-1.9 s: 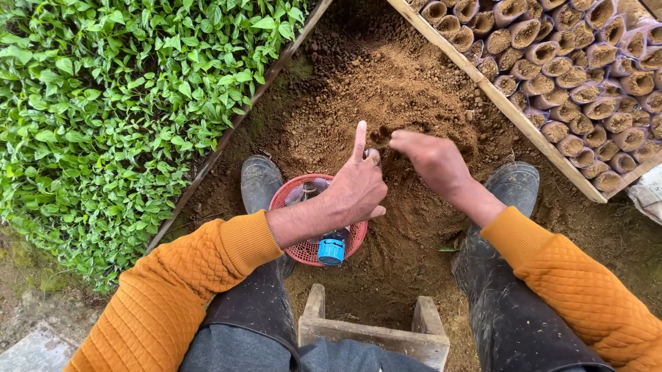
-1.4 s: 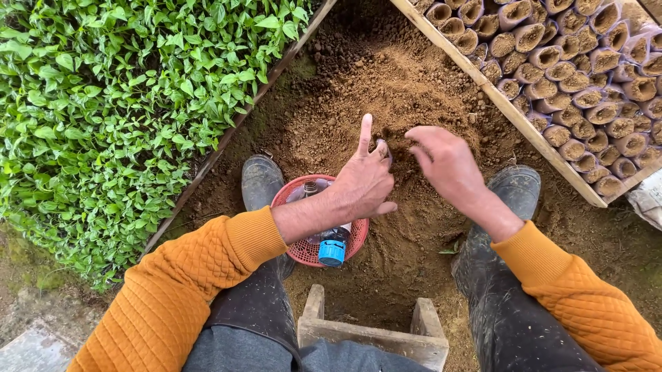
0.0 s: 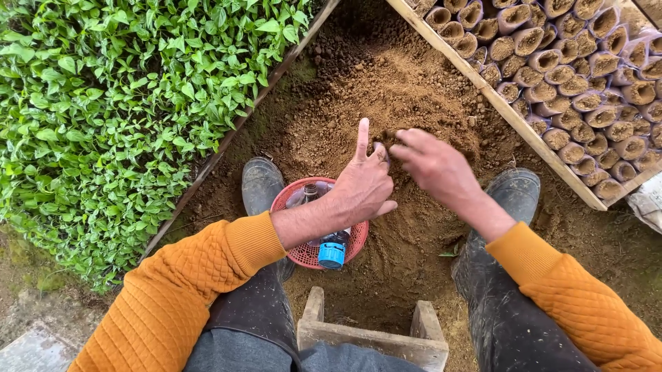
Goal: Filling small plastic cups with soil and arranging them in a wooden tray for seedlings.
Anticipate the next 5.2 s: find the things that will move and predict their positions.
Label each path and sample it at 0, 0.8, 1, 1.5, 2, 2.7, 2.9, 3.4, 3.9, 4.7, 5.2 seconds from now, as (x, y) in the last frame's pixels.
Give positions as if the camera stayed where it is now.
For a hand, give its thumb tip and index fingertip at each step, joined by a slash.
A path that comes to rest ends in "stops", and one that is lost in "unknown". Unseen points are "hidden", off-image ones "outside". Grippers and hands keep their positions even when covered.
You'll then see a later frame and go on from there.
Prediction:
small translucent purple plastic cup: (381, 156) (382, 154) (381, 154) (380, 151) (383, 153) (365, 160) (365, 160) (382, 156) (389, 157) (409, 144) (397, 152)
left hand: (392, 201)/(366, 189) (396, 200)/(372, 184) (390, 204)/(367, 185) (393, 203)/(367, 184) (392, 202)/(364, 187) (379, 218)/(353, 194) (377, 221)/(350, 197) (393, 216)/(366, 194) (394, 206)/(372, 187) (388, 121)/(396, 123) (396, 122)/(411, 150)
right hand: (406, 162)/(392, 148) (406, 165)/(393, 153) (412, 155)/(402, 150) (410, 162)/(393, 153) (413, 150)/(409, 143) (393, 174)/(381, 158) (417, 150)/(409, 145) (412, 145)/(404, 140) (403, 170)/(396, 162) (412, 156)/(409, 151) (392, 163)/(392, 157)

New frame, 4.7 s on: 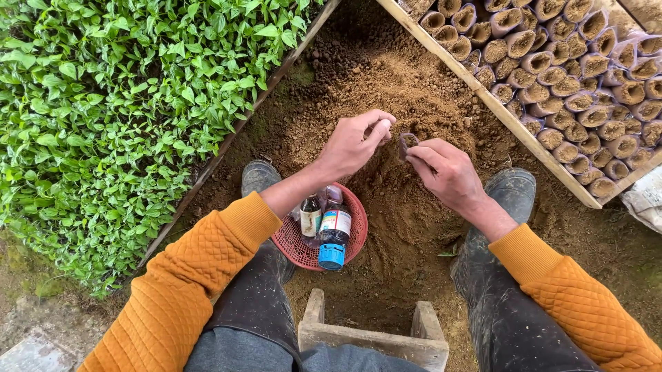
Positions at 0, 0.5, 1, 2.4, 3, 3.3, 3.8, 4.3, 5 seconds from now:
small translucent purple plastic cup: (408, 146) (396, 154) (376, 146) (387, 152) (388, 145) (394, 149) stops
left hand: (386, 123)/(395, 125) (394, 124)/(410, 152) (373, 118)/(389, 140) (385, 126)/(402, 145) (385, 118)/(405, 140) (393, 120)/(411, 140) (393, 121)/(409, 143) stops
right hand: (410, 158)/(407, 153) (391, 165)/(391, 158) (407, 162)/(392, 149) (418, 153)/(408, 140) (409, 149)/(398, 145) (416, 144)/(403, 139) (425, 148)/(397, 146) (423, 154)/(384, 144) (415, 152)/(395, 144)

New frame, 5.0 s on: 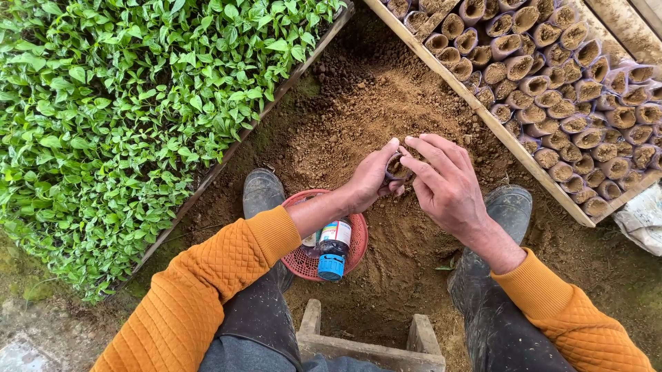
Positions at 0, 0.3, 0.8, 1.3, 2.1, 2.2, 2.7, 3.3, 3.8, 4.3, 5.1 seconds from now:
small translucent purple plastic cup: (398, 167) (398, 167) (399, 170) (399, 174) (403, 175) (403, 175) (400, 170) (399, 173) (377, 137) (377, 142) (393, 164)
left hand: (399, 138)/(413, 162) (395, 143)/(412, 167) (400, 146)/(408, 171) (401, 147)/(407, 174) (403, 145)/(414, 170) (404, 143)/(414, 171) (399, 145)/(416, 167) (400, 145)/(412, 169) (376, 112)/(390, 131) (382, 118)/(393, 138) (399, 139)/(409, 164)
right hand: (418, 168)/(399, 159) (398, 169)/(399, 163) (397, 170)/(406, 167) (398, 171)/(405, 171) (404, 167)/(407, 167) (406, 166)/(407, 166) (398, 172)/(403, 170) (401, 169)/(406, 168) (421, 165)/(409, 150) (412, 165)/(403, 160) (408, 168)/(394, 156)

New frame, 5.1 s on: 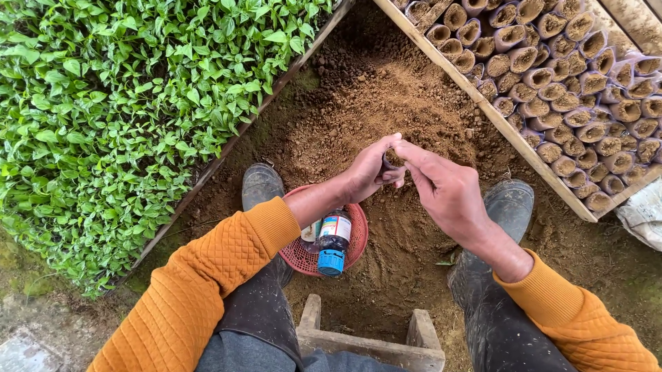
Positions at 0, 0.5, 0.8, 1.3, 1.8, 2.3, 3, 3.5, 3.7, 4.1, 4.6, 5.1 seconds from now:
small translucent purple plastic cup: (393, 158) (383, 153) (383, 149) (391, 156) (394, 160) (390, 160) (393, 157) (394, 158) (380, 144) (374, 135) (380, 140) (389, 154)
left hand: (399, 132)/(409, 158) (386, 132)/(396, 152) (385, 129)/(395, 149) (394, 134)/(404, 151) (400, 135)/(410, 152) (401, 137)/(405, 156) (401, 134)/(402, 152) (398, 134)/(406, 155) (382, 115)/(396, 139) (369, 107)/(387, 134) (374, 115)/(387, 143) (382, 127)/(396, 155)
right hand: (409, 162)/(394, 149) (419, 159)/(413, 145) (423, 167)/(407, 159) (422, 160)/(410, 147) (401, 176)/(399, 150) (391, 187)/(384, 156) (394, 184)/(387, 156) (394, 189)/(386, 156) (415, 165)/(410, 137) (409, 172)/(395, 168) (427, 157)/(426, 141) (423, 153)/(416, 146)

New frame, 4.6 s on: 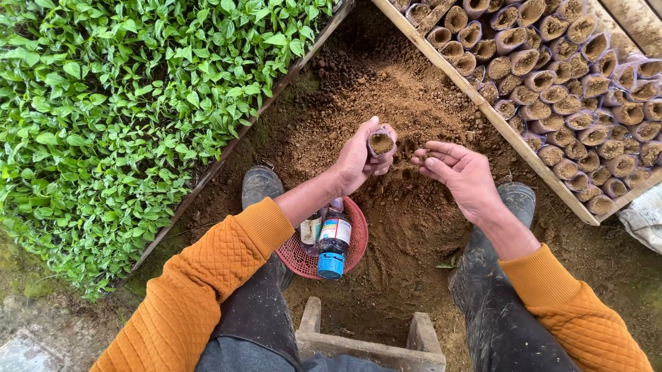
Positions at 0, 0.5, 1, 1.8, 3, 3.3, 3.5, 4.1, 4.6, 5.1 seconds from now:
small translucent purple plastic cup: (380, 144) (389, 158) (404, 166) (400, 161) stops
left hand: (374, 119)/(386, 147) (382, 131)/(395, 159) (404, 137)/(414, 167) (397, 134)/(411, 159) (400, 135)/(411, 152) (396, 133)/(405, 158) (402, 135)/(409, 158) (400, 139)/(406, 158) (401, 139)/(404, 157) (395, 140)/(407, 159)
right hand: (427, 161)/(426, 145) (422, 157)/(416, 150) (412, 158)/(409, 152) (420, 158)/(422, 141) (421, 171)/(394, 148) (401, 186)/(391, 156) (393, 196)/(386, 160) (393, 196)/(385, 159) (394, 199)/(387, 158) (392, 199)/(391, 155)

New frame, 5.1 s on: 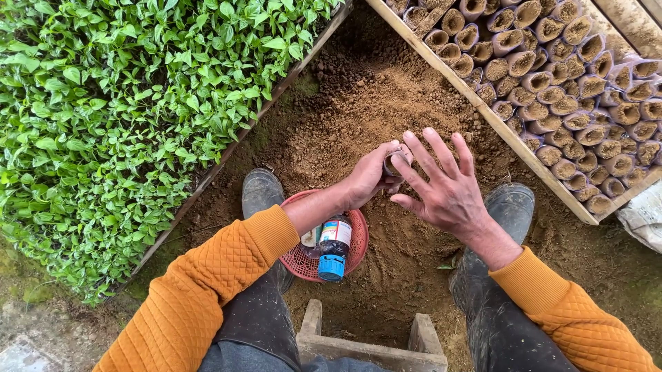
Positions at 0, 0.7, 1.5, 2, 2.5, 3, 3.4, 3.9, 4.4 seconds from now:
small translucent purple plastic cup: (396, 164) (393, 176) (384, 178) (387, 172) (611, 68) (630, 44) (622, 45) (617, 58) (617, 58)
left hand: (395, 142)/(407, 161) (384, 132)/(405, 178) (384, 125)/(394, 182) (372, 125)/(408, 174) (375, 115)/(411, 150) (358, 124)/(394, 148) (369, 123)/(402, 146) (374, 127)/(403, 148) (373, 161)/(379, 158)
right hand: (393, 201)/(392, 157) (396, 190)/(382, 162) (409, 186)/(380, 175) (413, 175)/(396, 164) (582, 70)/(574, 61) (613, 53)/(610, 41) (622, 42)/(604, 39) (623, 48)/(624, 38) (441, 241)/(432, 229)

